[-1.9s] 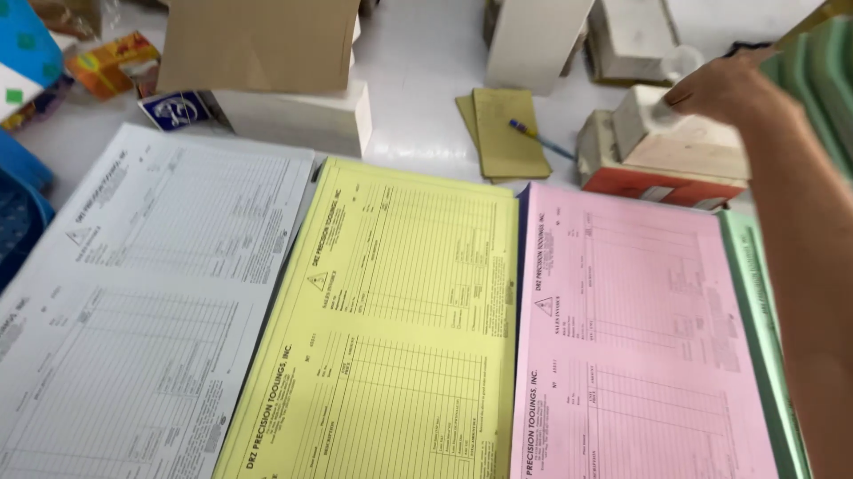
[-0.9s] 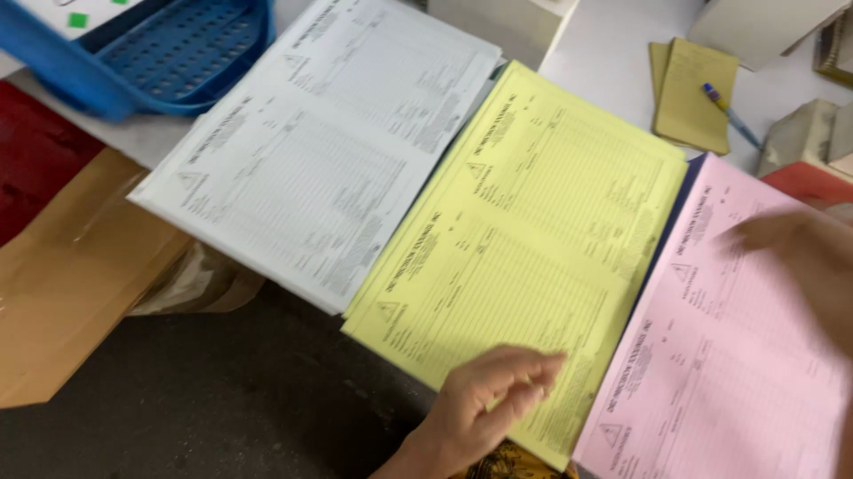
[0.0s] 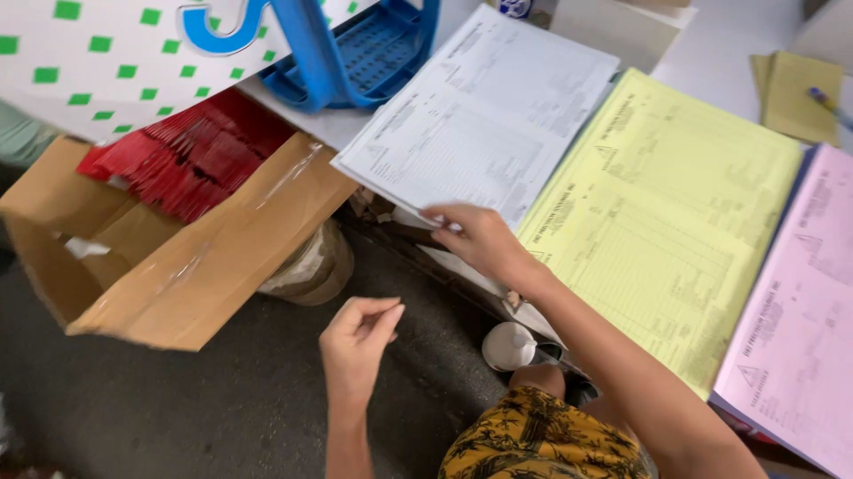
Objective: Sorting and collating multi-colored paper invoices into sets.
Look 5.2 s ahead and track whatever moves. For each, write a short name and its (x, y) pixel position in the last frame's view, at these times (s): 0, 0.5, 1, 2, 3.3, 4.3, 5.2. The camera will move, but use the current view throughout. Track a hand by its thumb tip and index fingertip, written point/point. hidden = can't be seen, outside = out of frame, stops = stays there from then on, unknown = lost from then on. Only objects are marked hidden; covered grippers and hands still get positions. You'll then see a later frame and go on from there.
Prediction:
collated bundle of multi-colored invoices: (480, 120) (480, 128) (479, 121) (670, 232) outside outside outside
white invoice sheet: hidden hidden (437, 176) (498, 119) (661, 220) outside (779, 235)
left hand: (401, 315)/(399, 308) (419, 278)/(422, 268) (420, 234)/(436, 210) (434, 163)/(429, 122) (610, 288)/(591, 286) outside (761, 331)/(780, 337)
right hand: (430, 241)/(420, 223) (423, 210)/(431, 209) (520, 128)/(520, 132) (635, 329)/(643, 327) outside outside outside

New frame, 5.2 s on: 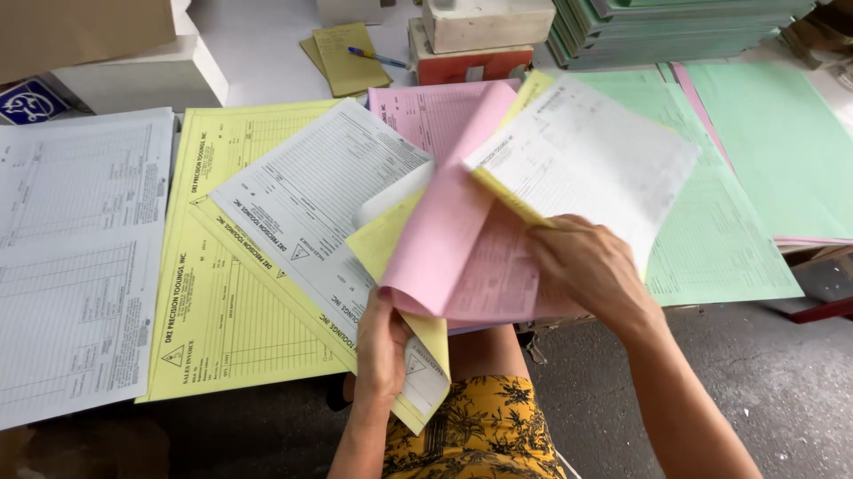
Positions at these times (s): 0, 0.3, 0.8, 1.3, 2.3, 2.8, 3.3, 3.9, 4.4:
collated bundle of multi-colored invoices: (586, 166) (558, 196) (567, 221) (462, 225) (692, 190) (662, 196) (556, 192) (577, 115) (692, 160)
white invoice sheet: (333, 213) (329, 229) (294, 200) (272, 197) (471, 219) (461, 208) (427, 274) hidden hidden
left hand: (378, 294)/(405, 280) (429, 305)/(442, 296) (369, 269)/(333, 232) (330, 284)/(323, 253) (484, 327)/(482, 315) (454, 296)/(443, 290) (481, 335)/(501, 327) (526, 331)/(531, 300) (493, 355)/(484, 330)
right hand: (544, 239)/(540, 228) (476, 281)/(486, 243) (515, 308)/(495, 274) (435, 337)/(438, 329) (712, 298)/(714, 313) (689, 267)/(696, 253) (542, 277)/(535, 268) (670, 115)/(654, 92) (712, 283)/(692, 250)

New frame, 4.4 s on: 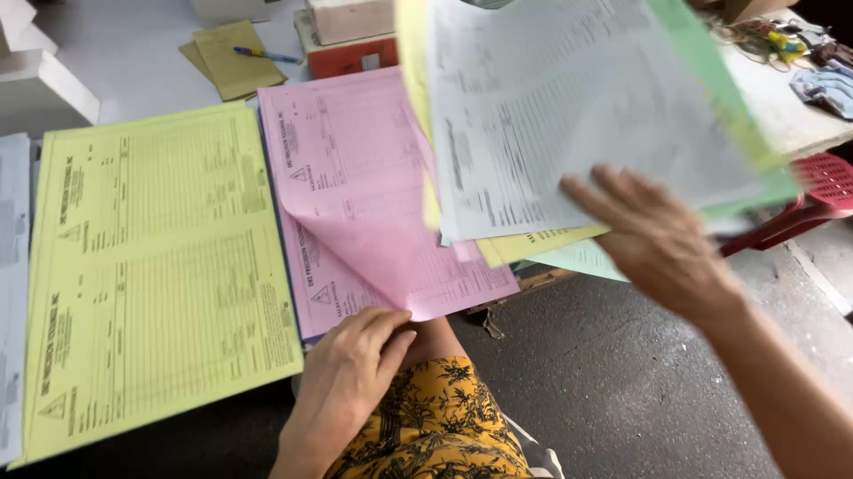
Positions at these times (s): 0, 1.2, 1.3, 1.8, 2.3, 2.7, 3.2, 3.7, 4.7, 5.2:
collated bundle of multi-colored invoices: (573, 120) hidden hidden hidden (535, 122) (546, 132) (547, 132) (550, 147) (546, 133) (594, 123)
white invoice sheet: hidden outside outside outside outside (131, 272) (112, 230) (167, 170) (276, 181) (320, 169)
left hand: (410, 337)/(402, 314) outside outside outside (35, 408)/(70, 383) (171, 402)/(171, 392) (75, 378)/(66, 378) (226, 257)/(243, 220) (371, 252)/(383, 235) (359, 224)/(356, 204)

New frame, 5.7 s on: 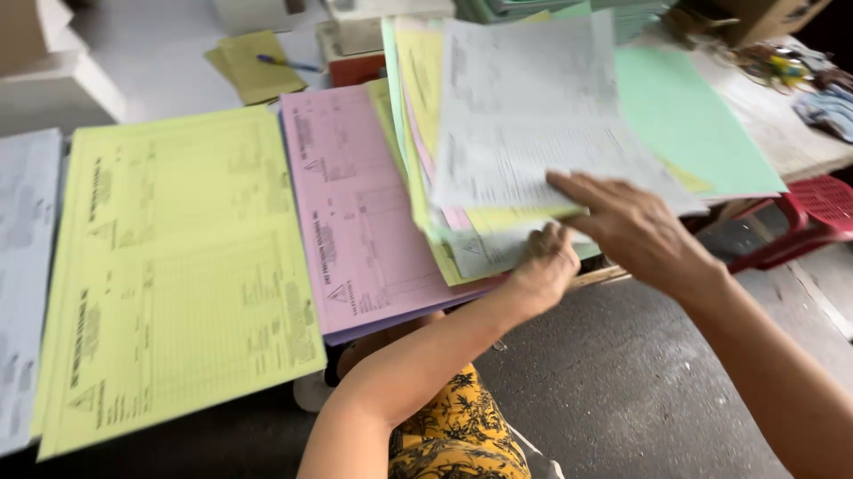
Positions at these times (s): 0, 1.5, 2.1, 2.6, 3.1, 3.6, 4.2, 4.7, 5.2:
collated bundle of multi-colored invoices: (526, 126) hidden hidden (551, 153) (559, 171) (565, 167) (576, 135) (587, 141) (622, 74)
white invoice sheet: (27, 279) (27, 279) (51, 290) (186, 241) (96, 195) (333, 202) (289, 212) (223, 118) (445, 154)
left hand: (562, 260)/(565, 223) outside outside (206, 411)/(210, 395) (89, 353)/(75, 320) (392, 309)/(401, 288) (365, 279)/(349, 289) (281, 206)/(266, 187) (528, 250)/(534, 244)

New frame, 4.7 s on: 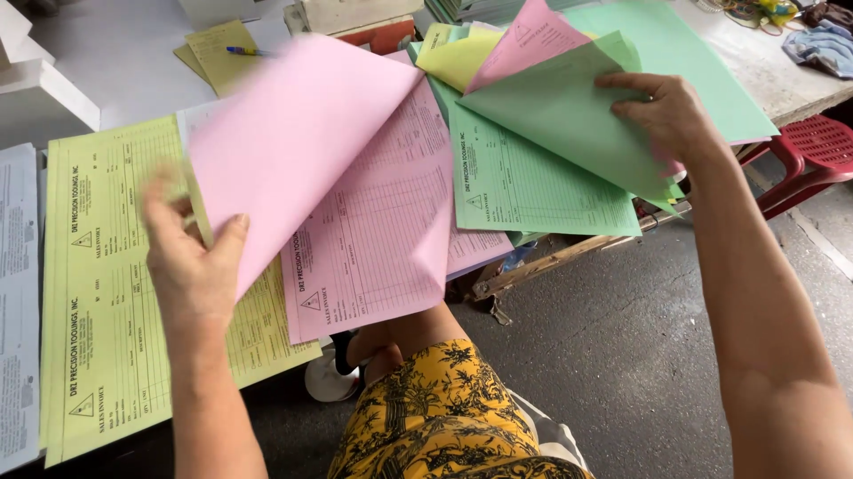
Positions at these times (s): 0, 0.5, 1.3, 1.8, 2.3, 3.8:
collated bundle of multi-colored invoices: (560, 113) (574, 42) (560, 122) (439, 143) (271, 173) (198, 194)
white invoice sheet: (200, 133) (423, 142) hidden hidden hidden hidden
left hand: (247, 223)/(231, 206) (511, 233)/(517, 225) (445, 229)/(455, 203) (380, 257)/(363, 220) outside/(31, 242) outside
right hand: (611, 109)/(600, 79) (601, 49)/(546, 34) (605, 158)/(598, 149) unknown

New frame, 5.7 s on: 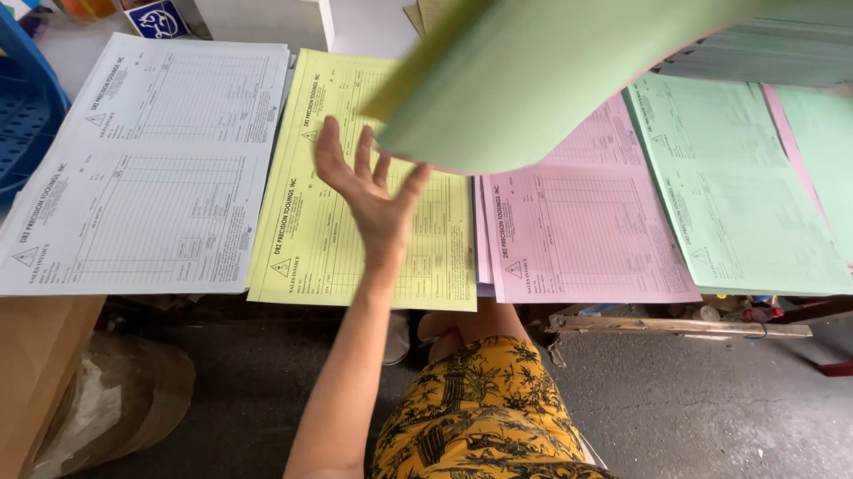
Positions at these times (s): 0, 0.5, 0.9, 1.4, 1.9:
collated bundle of multi-colored invoices: hidden (575, 85) (536, 99) (614, 149) outside
left hand: (439, 170)/(329, 119) (387, 20)/outside (378, 109)/(310, 18) (570, 246)/(600, 203) (512, 314)/(547, 269)

